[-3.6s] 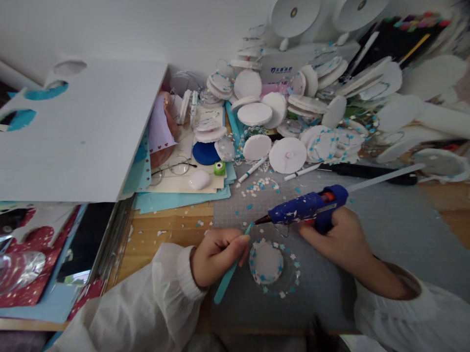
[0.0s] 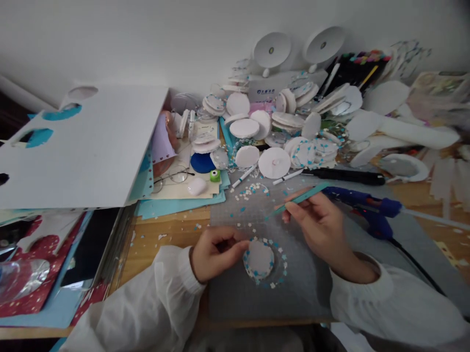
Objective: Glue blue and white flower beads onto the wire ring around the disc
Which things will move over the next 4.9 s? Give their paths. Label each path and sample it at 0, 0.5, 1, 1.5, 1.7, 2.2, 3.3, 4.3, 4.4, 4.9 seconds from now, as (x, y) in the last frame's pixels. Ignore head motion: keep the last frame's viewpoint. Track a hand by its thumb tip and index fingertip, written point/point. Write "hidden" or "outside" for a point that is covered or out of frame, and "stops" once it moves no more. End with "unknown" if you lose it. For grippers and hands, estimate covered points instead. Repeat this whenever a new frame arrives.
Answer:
teal tweezers: (296, 200) (283, 216) (281, 216) (281, 217) (281, 216) (281, 217) (299, 202) (284, 205) (285, 205) (291, 203)
small white flower bead: (264, 217) (254, 240) (252, 239) (251, 239) (251, 238) (251, 238) (250, 237) hidden hidden hidden
left hand: (248, 244)/(244, 255) (249, 246)/(239, 257) (249, 246)/(241, 257) (249, 245)/(240, 258) (248, 246)/(241, 257) (248, 243)/(240, 256) (247, 239)/(235, 254) (248, 244)/(231, 256) stops
right hand: (287, 204)/(287, 203) (275, 220)/(276, 221) (274, 221)/(275, 221) (274, 223)/(275, 220) (274, 223)/(274, 220) (273, 223)/(274, 221) (287, 204)/(290, 203) (271, 209)/(276, 205) (270, 210)/(276, 207) (274, 206)/(279, 204)

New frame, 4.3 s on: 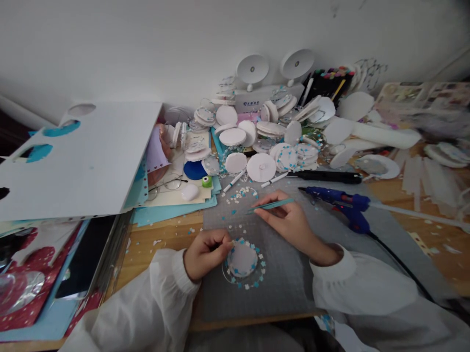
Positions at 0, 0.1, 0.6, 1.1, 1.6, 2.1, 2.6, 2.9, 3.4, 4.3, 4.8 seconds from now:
teal tweezers: (269, 205) (270, 206) (276, 203) (275, 206) (265, 220) (270, 216) (271, 215) (268, 217) stops
small white flower bead: hidden hidden hidden hidden hidden (238, 222) (238, 219) (235, 224) (234, 228) stops
left hand: (236, 243)/(222, 256) (236, 242)/(221, 257) (237, 244)/(222, 258) (240, 244)/(233, 255) (236, 234)/(238, 246) (235, 229)/(237, 236) (228, 221)/(230, 227) (233, 229)/(236, 230) (235, 232)/(235, 236) stops
right hand: (257, 210)/(262, 207) (257, 211)/(263, 208) (261, 208)/(265, 205) (262, 209)/(265, 209) (252, 224)/(253, 223) (256, 221)/(262, 219) (255, 219)/(262, 218) (256, 223)/(266, 218) (255, 226)/(264, 222) stops

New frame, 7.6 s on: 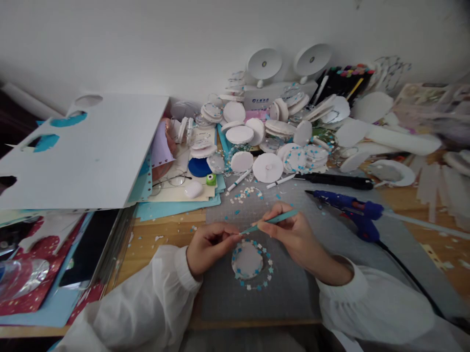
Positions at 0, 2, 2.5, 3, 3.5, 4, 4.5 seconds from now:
blue hot glue gun: (353, 207) (353, 207) (348, 207) (340, 194) (289, 211) (291, 214) (289, 216)
teal tweezers: (271, 221) (210, 257) (209, 263) (210, 267) (213, 267) (216, 269) (216, 270)
small white flower bead: (241, 233) (221, 216) (226, 223) (230, 228) (232, 229) (238, 232) (238, 232)
left hand: (241, 237)/(243, 239) (222, 225)/(220, 244) (226, 231)/(220, 251) (232, 235)/(223, 256) (235, 235)/(225, 259) (239, 239)/(228, 263) (238, 240)/(228, 263)
right hand: (260, 226)/(267, 223) (306, 288)/(287, 283) (352, 226)/(359, 219) (320, 210)/(338, 216) (284, 221)/(299, 231) (284, 224)/(297, 236) (283, 225)/(298, 239)

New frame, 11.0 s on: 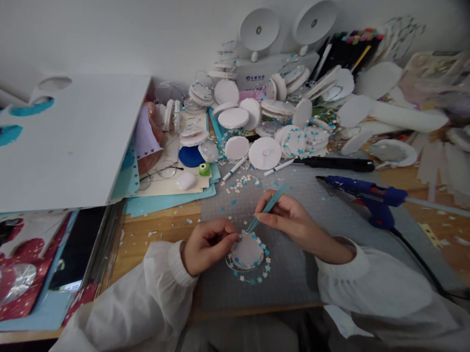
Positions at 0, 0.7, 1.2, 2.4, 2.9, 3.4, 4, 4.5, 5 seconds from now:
teal tweezers: (267, 208) (271, 210) (268, 204) (265, 207) (266, 208) (266, 207) (265, 207) (264, 208) (271, 198)
right hand: (257, 215)/(260, 214) (257, 222)/(259, 219) (261, 210)/(261, 207) (256, 215)/(261, 207) (256, 216)/(262, 207) (258, 213)/(263, 205) (256, 213)/(260, 206) (255, 217)/(259, 208) (266, 199)/(269, 195)

